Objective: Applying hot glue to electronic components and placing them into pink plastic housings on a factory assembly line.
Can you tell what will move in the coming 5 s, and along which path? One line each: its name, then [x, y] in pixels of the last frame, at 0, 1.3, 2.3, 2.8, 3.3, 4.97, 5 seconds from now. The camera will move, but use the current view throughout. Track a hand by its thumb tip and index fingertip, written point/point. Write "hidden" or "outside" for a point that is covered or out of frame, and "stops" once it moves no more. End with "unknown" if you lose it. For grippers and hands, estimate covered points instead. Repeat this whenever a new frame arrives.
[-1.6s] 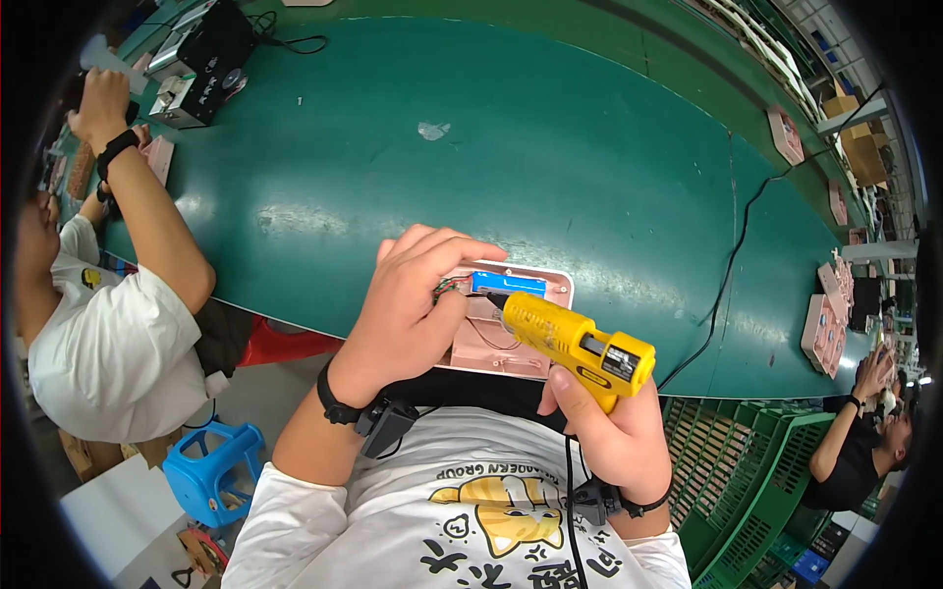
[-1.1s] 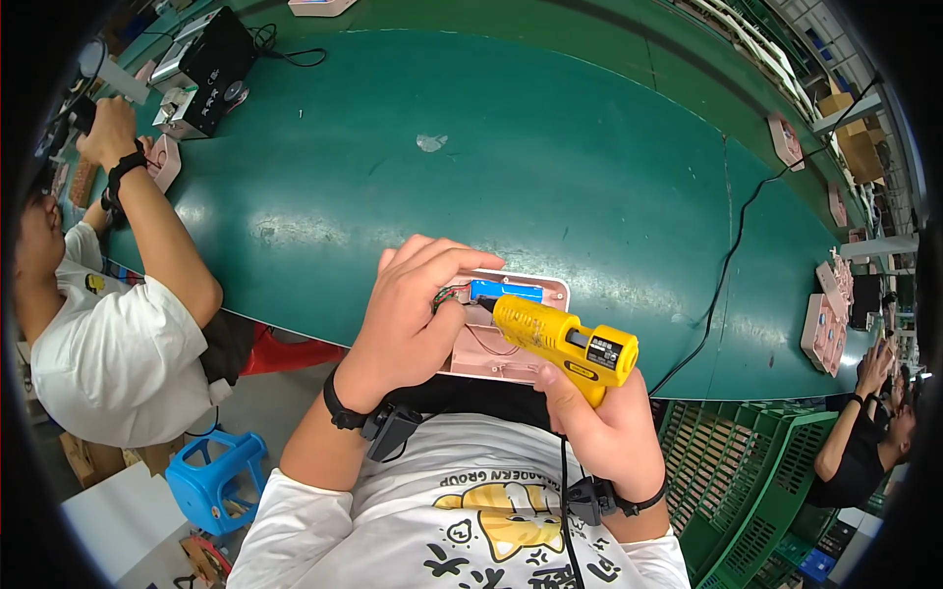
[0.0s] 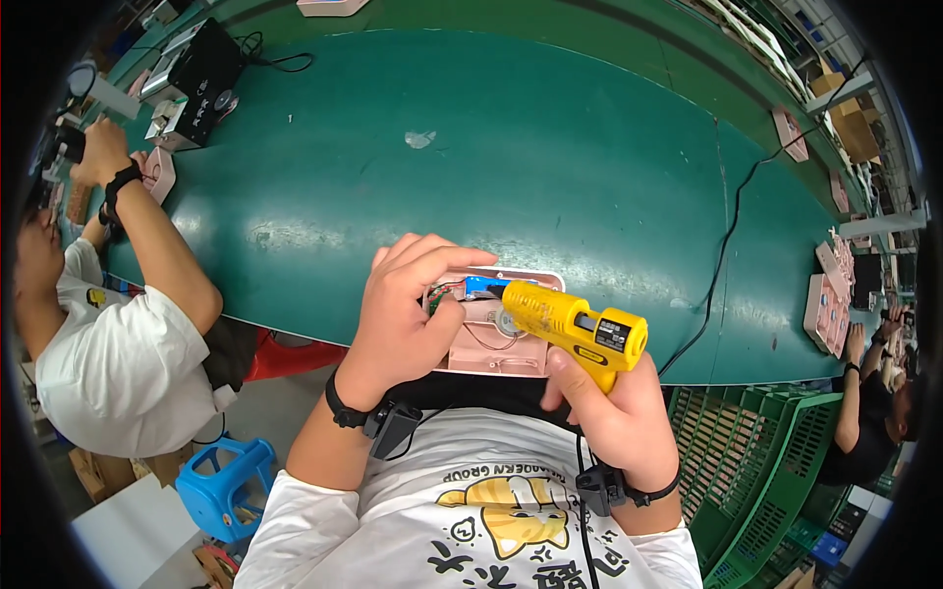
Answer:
yellow hot glue gun: [572, 324] [697, 291] [701, 298] [699, 290] [698, 291] [608, 348] [601, 345]
pink plastic housing: [494, 322] [607, 10] stops
pink plastic housing: [333, 6] [333, 6] outside outside [517, 41] [539, 339] [538, 339]
blue cylindrical battery: hidden outside outside outside [523, 12] [484, 276] [483, 279]
left hand: [442, 302]/[484, 262] [478, 97]/[499, 74] [431, 22]/[414, 2] [427, 20]/[383, 7] [495, 71]/[458, 40] [494, 294]/[480, 268] [493, 296]/[478, 269]
right hand: [551, 360]/[543, 344] [689, 313]/[667, 306] [694, 321]/[670, 316] [691, 314]/[669, 308] [692, 314]/[670, 308] [608, 375]/[594, 360] [601, 375]/[589, 359]

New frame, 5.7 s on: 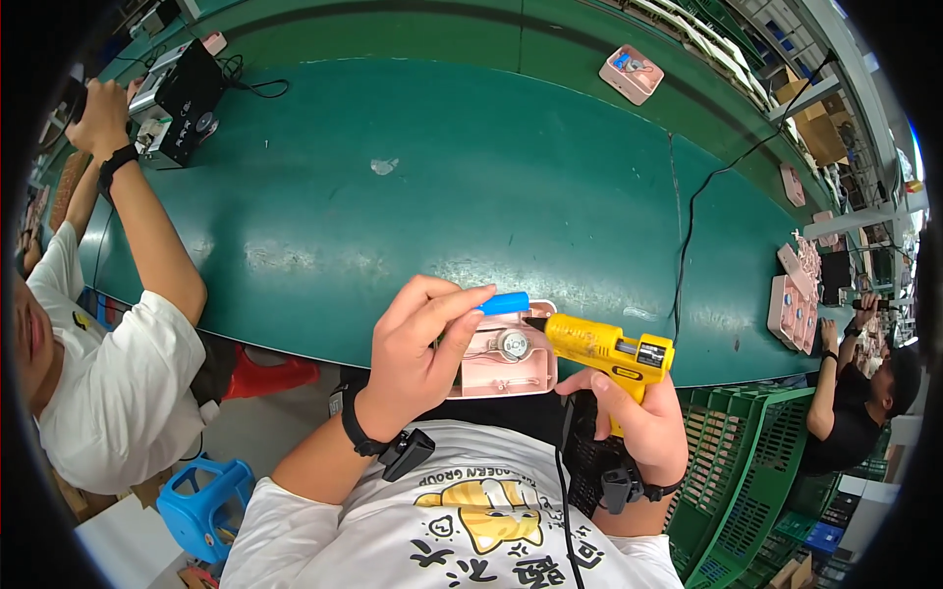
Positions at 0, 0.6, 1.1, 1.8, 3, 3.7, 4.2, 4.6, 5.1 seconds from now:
yellow hot glue gun: [609, 349] [606, 353] [615, 343] [617, 351] [636, 323] [653, 295] [648, 300] [649, 296] [663, 304]
left hand: [475, 317]/[484, 288] [491, 334]/[477, 316] [487, 321]/[472, 310] [483, 317]/[488, 305] [463, 300]/[478, 286] unknown
right hand: [589, 376]/[577, 354] [592, 381]/[586, 370] [602, 367]/[589, 345] [598, 375]/[592, 372] [616, 353]/[603, 334] [638, 308]/[621, 299] [631, 310]/[612, 300] [631, 306]/[616, 298] [645, 318]/[631, 305]

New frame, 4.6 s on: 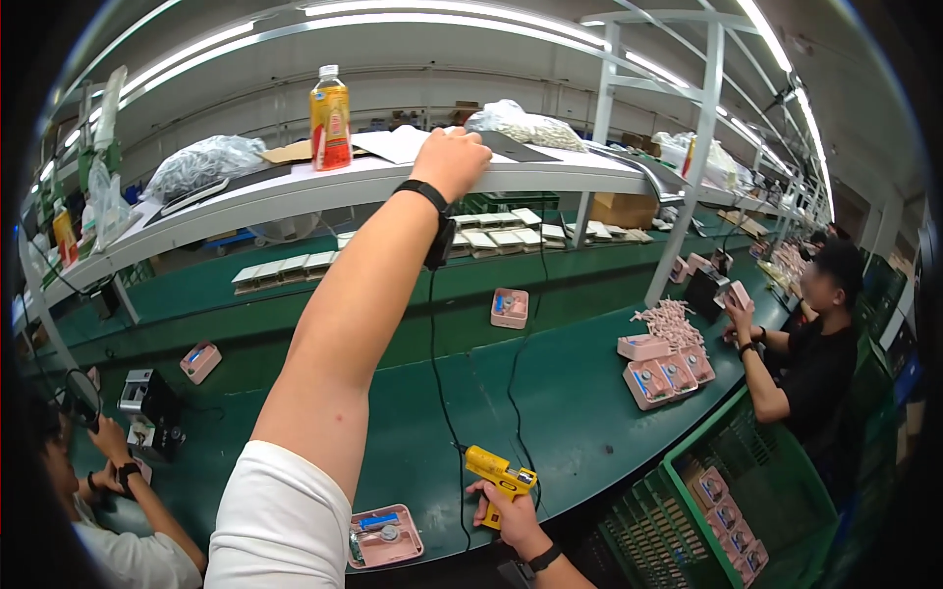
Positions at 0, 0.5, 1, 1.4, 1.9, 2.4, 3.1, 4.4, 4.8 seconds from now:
yellow hot glue gun: [498, 473] [507, 472] [395, 464] [420, 457] [439, 458] [484, 429] [494, 425] [468, 515] [467, 519]
translucent glue stick: hidden [282, 462] [379, 536] [381, 525] [405, 513] [472, 530] hidden [540, 503] [541, 504]
left hand: [480, 163]/[484, 153] [259, 491]/[282, 495] [363, 550]/[366, 558] [374, 534]/[393, 560] [389, 531]/[401, 556] [385, 560]/[336, 511] [389, 555]/[352, 509] [374, 567]/[358, 543] [374, 567]/[358, 543]
right hand: [487, 487]/[476, 487] [499, 489]/[486, 486] [402, 498]/[400, 467] [421, 489]/[425, 457] [426, 484]/[439, 457] [466, 453]/[490, 431] [481, 440]/[491, 423] [458, 532]/[455, 527] [456, 538]/[456, 527]

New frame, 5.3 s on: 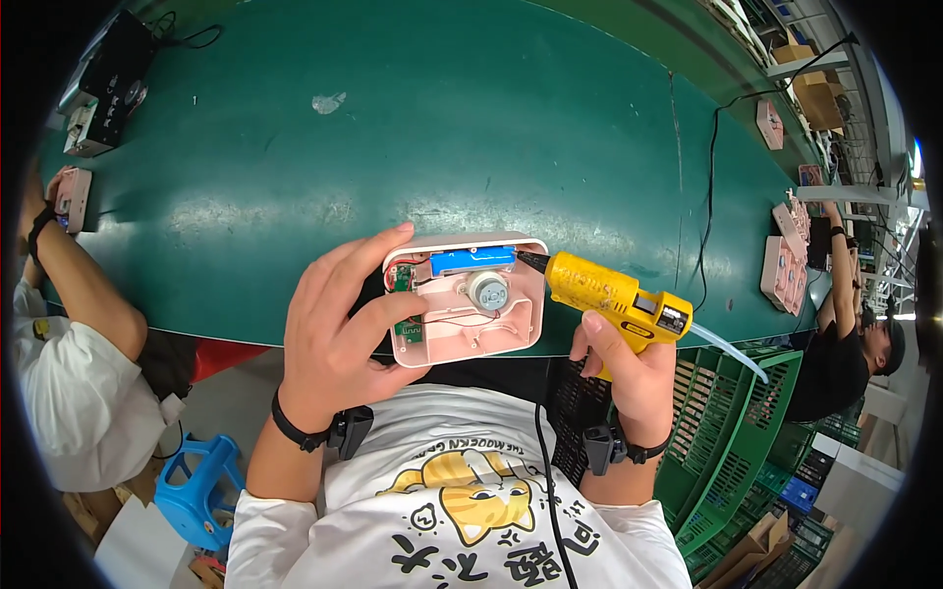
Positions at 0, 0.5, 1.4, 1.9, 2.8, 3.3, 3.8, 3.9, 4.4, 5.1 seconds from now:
yellow hot glue gun: [616, 297] [562, 327] [543, 319] [590, 397] [653, 320] [665, 313] [687, 292] [685, 294] [685, 298] [696, 299]
pink plastic housing: [466, 299] [465, 304] [462, 310] [454, 284] outside outside stops
pink plastic housing: outside outside outside outside outside outside [439, 284] [455, 296] stops
blue cylindrical battery: [473, 259] [470, 267] [471, 270] [454, 244] outside outside outside outside hidden hidden
blue cylindrical battery: outside outside outside outside outside outside [436, 252] [435, 257] [462, 256] [493, 258]
translucent glue stick: [731, 348] [717, 399] [708, 415] [719, 400] [697, 370] [692, 368] [692, 370] [692, 370] [692, 371] [710, 370]
left hand: [417, 342]/[414, 306] [425, 341]/[413, 309] [421, 342]/[414, 309] [420, 328]/[406, 283] [517, 20]/outside outside [422, 326]/[401, 322] [426, 315]/[407, 304] [427, 276]/[412, 255] [445, 266]/[427, 256]
right hand: [587, 321]/[584, 297] [533, 352]/[541, 327] [512, 344]/[518, 322] [568, 406]/[573, 381] [631, 332]/[612, 316] [631, 326]/[621, 313] [656, 306]/[656, 285] [654, 304]/[654, 285] [663, 303]/[647, 295] [670, 311]/[657, 290]

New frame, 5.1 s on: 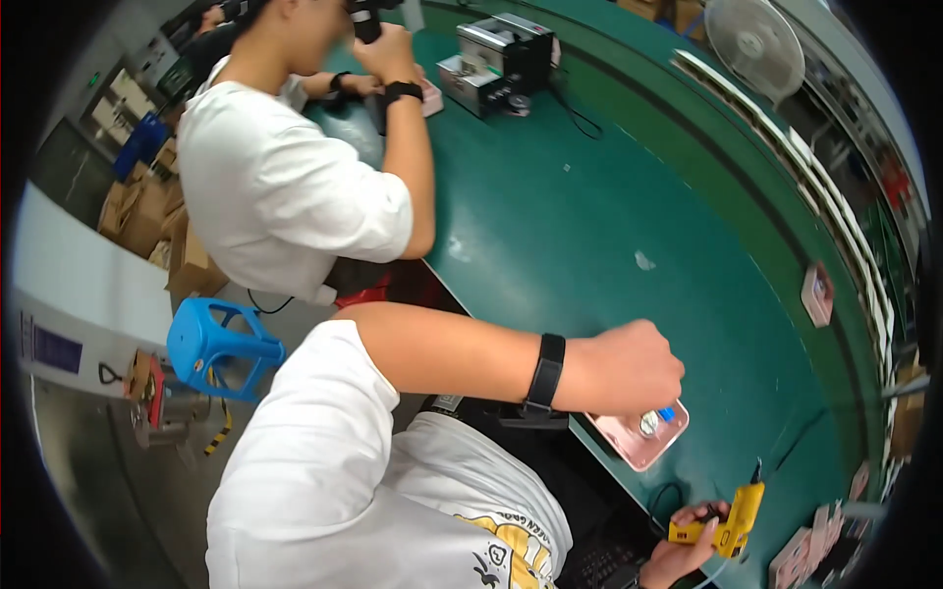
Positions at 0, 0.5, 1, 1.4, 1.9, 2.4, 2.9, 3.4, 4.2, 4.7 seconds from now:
yellow hot glue gun: [740, 518] [736, 482] [751, 472] [747, 462] [748, 447] [704, 452] [676, 424] [704, 462] [696, 464] [701, 451]
blue cylindrical battery: [665, 412] [657, 373] [663, 367] [666, 367] [664, 359] [669, 337] [683, 348] [709, 380] [715, 390] [716, 388]
translucent glue stick: [716, 573] hidden hidden hidden [762, 502] [769, 498] [770, 500] [768, 531] [761, 536] [763, 524]
left hand: [631, 399]/[628, 386] [644, 389]/[649, 366] [649, 391]/[652, 363] [651, 392]/[655, 364] [648, 387]/[647, 362] [625, 370]/[627, 345] [628, 372]/[632, 350] [644, 384]/[659, 372] [638, 393]/[648, 376] [635, 378]/[631, 369]
right hand: [720, 518]/[719, 502] [714, 489]/[712, 470] [733, 478]/[732, 456] [728, 470]/[728, 453] [726, 456]/[718, 446] [691, 465]/[690, 450] [658, 442]/[659, 430] [687, 469]/[688, 461] [678, 475]/[679, 463] [683, 458]/[684, 449]

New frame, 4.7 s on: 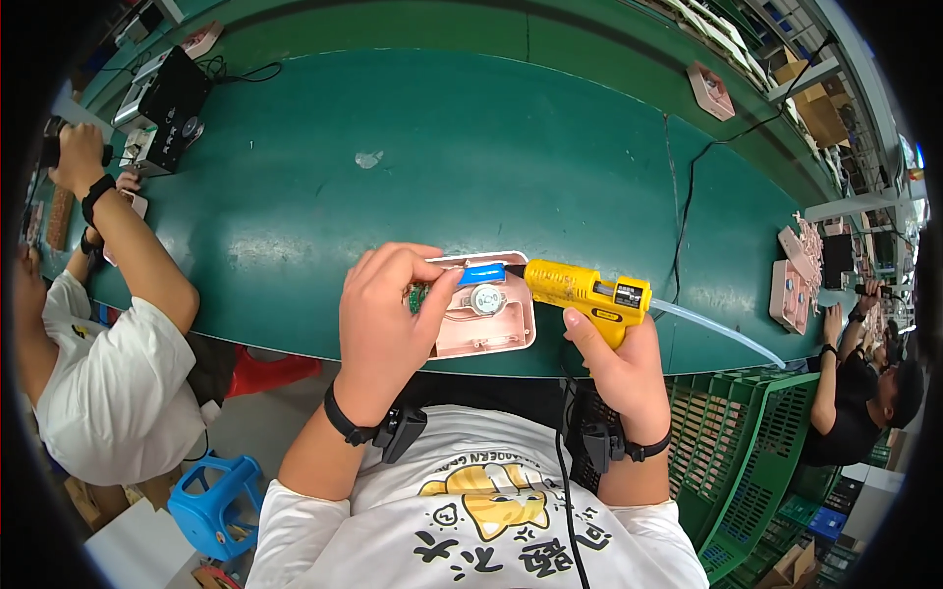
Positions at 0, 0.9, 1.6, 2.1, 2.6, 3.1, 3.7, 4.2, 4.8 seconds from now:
yellow hot glue gun: [586, 293] [590, 314] [547, 296] [644, 288] [632, 283] [587, 127] [590, 132] [593, 135] [605, 136]
pink plastic housing: [474, 305] [464, 304] [444, 308] [438, 295] outside stops
blue cylindrical battery: [479, 274] [452, 258] [381, 281] [420, 272] outside outside outside outside hidden
translucent glue stick: [722, 327] [734, 368] [712, 341] [716, 351] [709, 347] [679, 211] [681, 213] [682, 216] [682, 197]
left hand: [448, 277]/[435, 274] [449, 269]/[449, 258] [426, 289]/[452, 250] [397, 253]/[422, 224] [421, 110]/[433, 81] [460, 161]/[466, 131] [463, 169]/[469, 134] [460, 172]/[465, 136] [469, 172]/[471, 136]
right hand: [568, 316]/[568, 301] [567, 335]/[570, 317] [528, 324]/[532, 306] [626, 302]/[620, 284] [618, 298]/[613, 278] [582, 141]/[567, 148] unknown

